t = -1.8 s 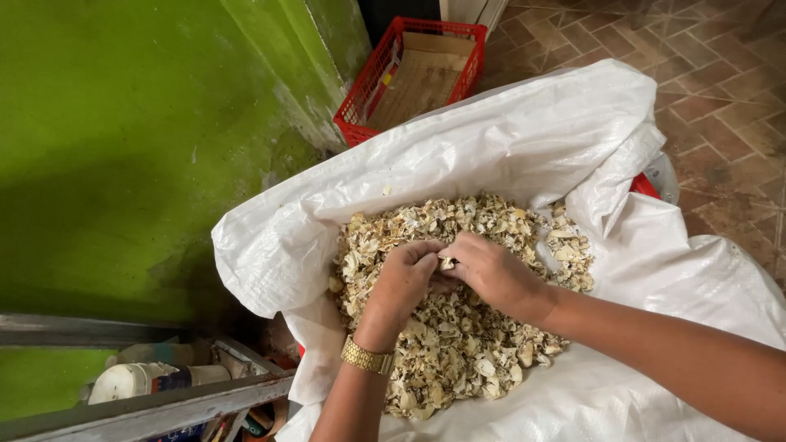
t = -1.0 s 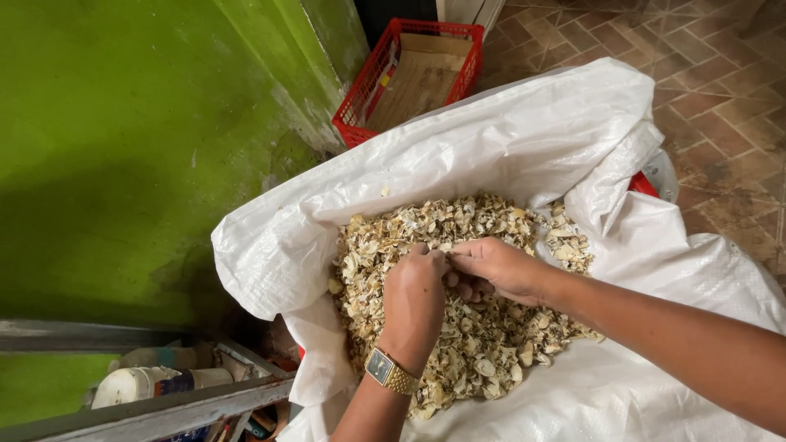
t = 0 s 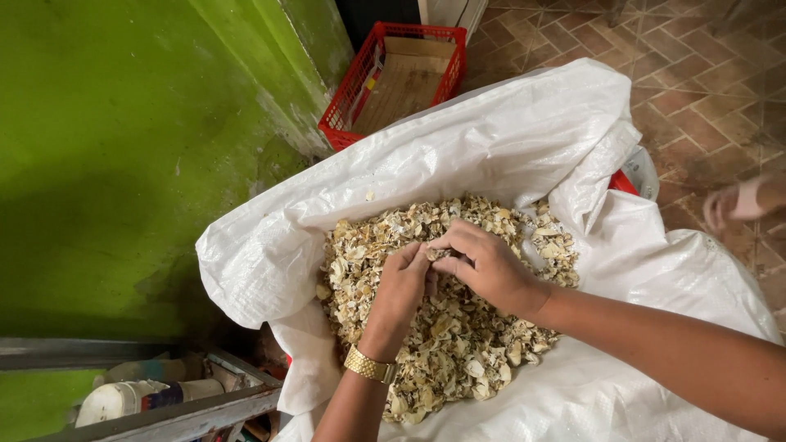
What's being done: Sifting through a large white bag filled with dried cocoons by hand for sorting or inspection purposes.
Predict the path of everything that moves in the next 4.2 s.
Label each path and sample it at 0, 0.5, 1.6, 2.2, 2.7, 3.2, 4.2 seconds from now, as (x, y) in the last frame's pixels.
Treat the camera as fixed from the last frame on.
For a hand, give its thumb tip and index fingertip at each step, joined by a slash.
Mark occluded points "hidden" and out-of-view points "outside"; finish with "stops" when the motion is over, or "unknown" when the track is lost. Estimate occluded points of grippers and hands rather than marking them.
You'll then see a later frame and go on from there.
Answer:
left hand: (423, 251)/(443, 266) (429, 257)/(437, 277) (407, 265)/(409, 286) (396, 228)/(398, 243) (437, 276)/(414, 210) (396, 264)/(398, 219) (557, 346)/(553, 322)
right hand: (433, 259)/(430, 248) (445, 255)/(428, 259) (473, 330)/(436, 330) (468, 243)/(419, 238) (420, 254)/(451, 246) (467, 252)/(432, 217) (538, 246)/(526, 246)

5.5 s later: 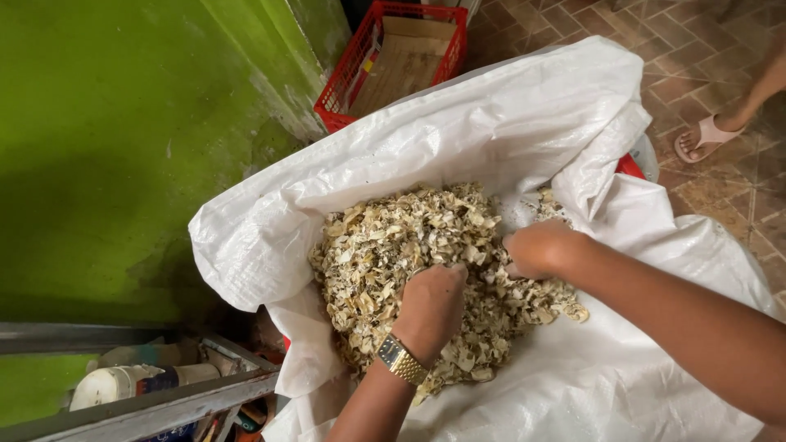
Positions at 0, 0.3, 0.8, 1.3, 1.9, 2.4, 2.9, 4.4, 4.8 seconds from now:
left hand: (454, 299)/(455, 282) (489, 364)/(477, 310) (427, 270)/(444, 223) (436, 270)/(443, 251) (440, 249)/(441, 221) (417, 262)/(431, 239) (427, 250)/(426, 253) (439, 249)/(447, 244) (448, 246)/(446, 222)
right hand: (506, 274)/(525, 258) (509, 317)/(527, 314) (457, 259)/(481, 267) (466, 251)/(449, 240) (447, 236)/(440, 245) (452, 222)/(442, 238) (480, 248)/(468, 237) (451, 234)/(451, 249) (451, 227)/(454, 235)

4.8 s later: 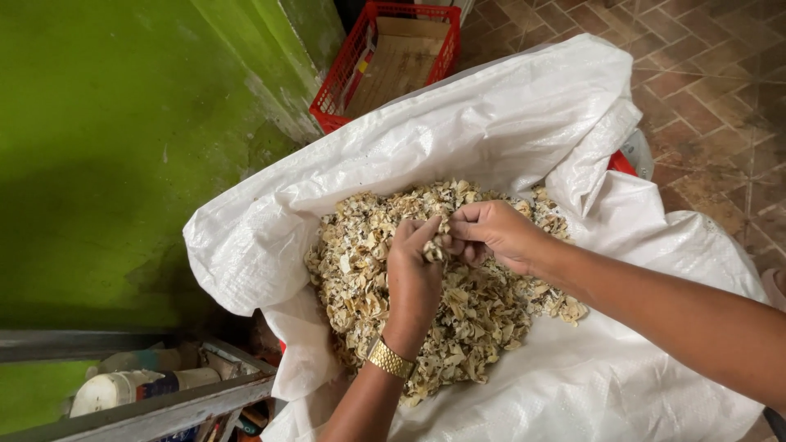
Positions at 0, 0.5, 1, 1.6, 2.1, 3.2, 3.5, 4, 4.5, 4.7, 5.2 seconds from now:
left hand: (443, 246)/(441, 221) (419, 236)/(437, 232) (414, 244)/(426, 235) (411, 239)/(415, 241) (407, 233)/(410, 239) (398, 232)/(403, 235) (382, 234)/(393, 226) (403, 224)/(400, 246) (401, 227)/(395, 250) (400, 235)/(392, 244) (406, 244)/(395, 253)
right hand: (446, 226)/(449, 235) (443, 237)/(435, 247) (477, 216)/(468, 223) (533, 229)/(542, 229) (529, 299)/(539, 284) (489, 256)/(464, 253) (484, 225)/(463, 221) (458, 268)/(438, 263) (433, 362)/(425, 341) (471, 329)/(460, 309) (481, 272)/(445, 264)

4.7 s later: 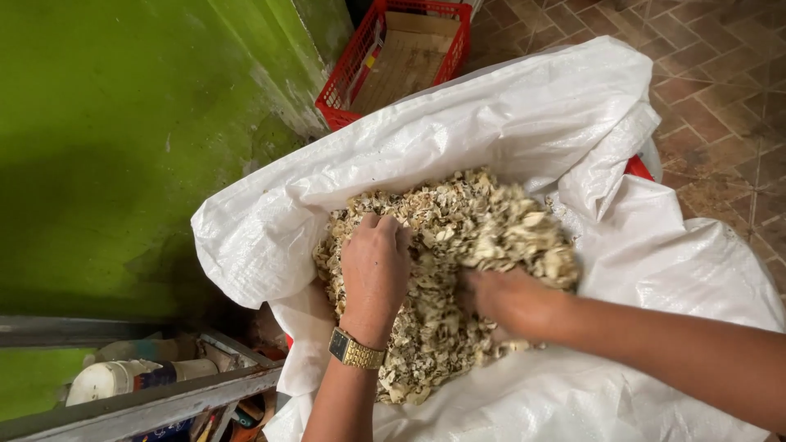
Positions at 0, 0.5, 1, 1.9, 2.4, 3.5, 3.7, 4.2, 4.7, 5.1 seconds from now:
left hand: (408, 232)/(401, 241) (414, 242)/(403, 251) (423, 246)/(411, 254) (415, 251)/(407, 255) (424, 245)/(425, 269) (451, 288)/(441, 292) (461, 308)/(453, 302) (437, 341)/(452, 283) (444, 284)/(449, 294) (443, 275)/(438, 289)
right hand: (477, 329)/(466, 309) (488, 273)/(452, 264) (498, 255)/(444, 239) (489, 229)/(458, 227) (461, 368)/(471, 372) (499, 233)/(507, 225) (486, 264)/(470, 255) (515, 245)/(487, 233) (489, 256)/(526, 260) (463, 354)/(458, 360)

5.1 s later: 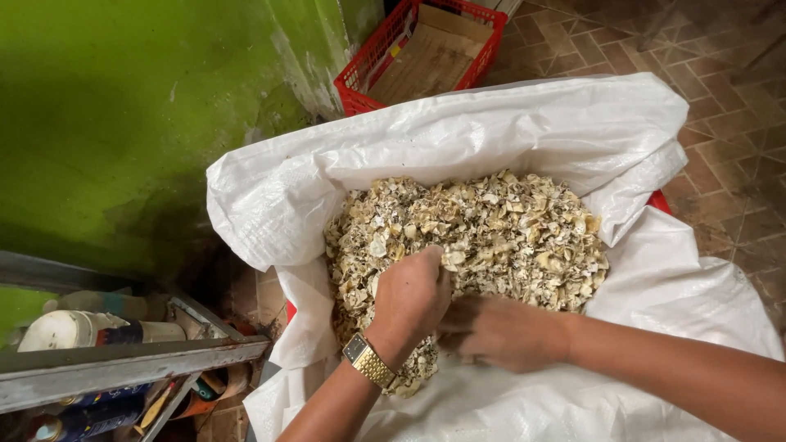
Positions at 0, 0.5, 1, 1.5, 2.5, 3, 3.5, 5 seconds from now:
left hand: (444, 272)/(438, 285) (418, 260)/(430, 244) (437, 256)/(430, 266) (429, 268)/(446, 258) (432, 258)/(432, 282) (452, 251)/(424, 271) (425, 248)/(417, 255) (408, 243)/(382, 267)
right hand: (456, 352)/(450, 357) (451, 333)/(444, 328) (454, 292)/(462, 298) (464, 259)/(454, 269) (466, 290)/(471, 303) (402, 384)/(388, 378) (460, 361)/(438, 341) (434, 280)/(444, 245)

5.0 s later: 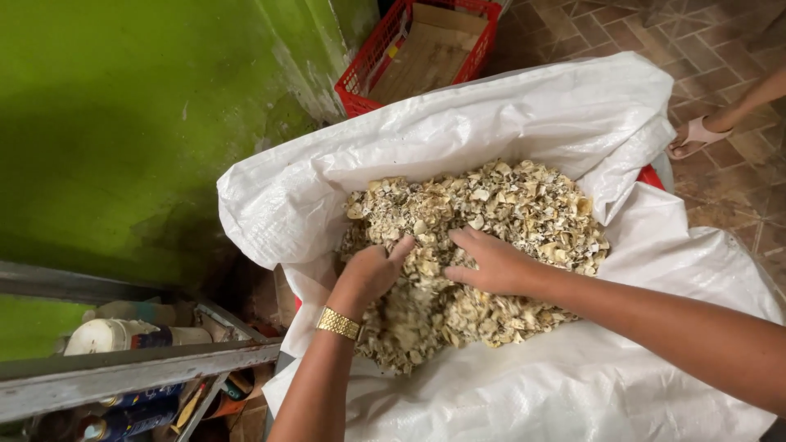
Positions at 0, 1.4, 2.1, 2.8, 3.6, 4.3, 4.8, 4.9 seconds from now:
left hand: (411, 237)/(389, 262) (397, 241)/(393, 257) (396, 243)/(378, 230) (392, 249)/(402, 231) (421, 212)/(394, 228) (412, 248)/(398, 230) (416, 262)/(417, 235) (416, 263)/(420, 232)
right hand: (436, 270)/(447, 236) (463, 239)/(463, 255) (461, 277)/(464, 240) (476, 247)/(460, 256) (431, 225)/(461, 228) (464, 248)/(446, 219) (459, 255)/(446, 204) (491, 248)/(452, 210)

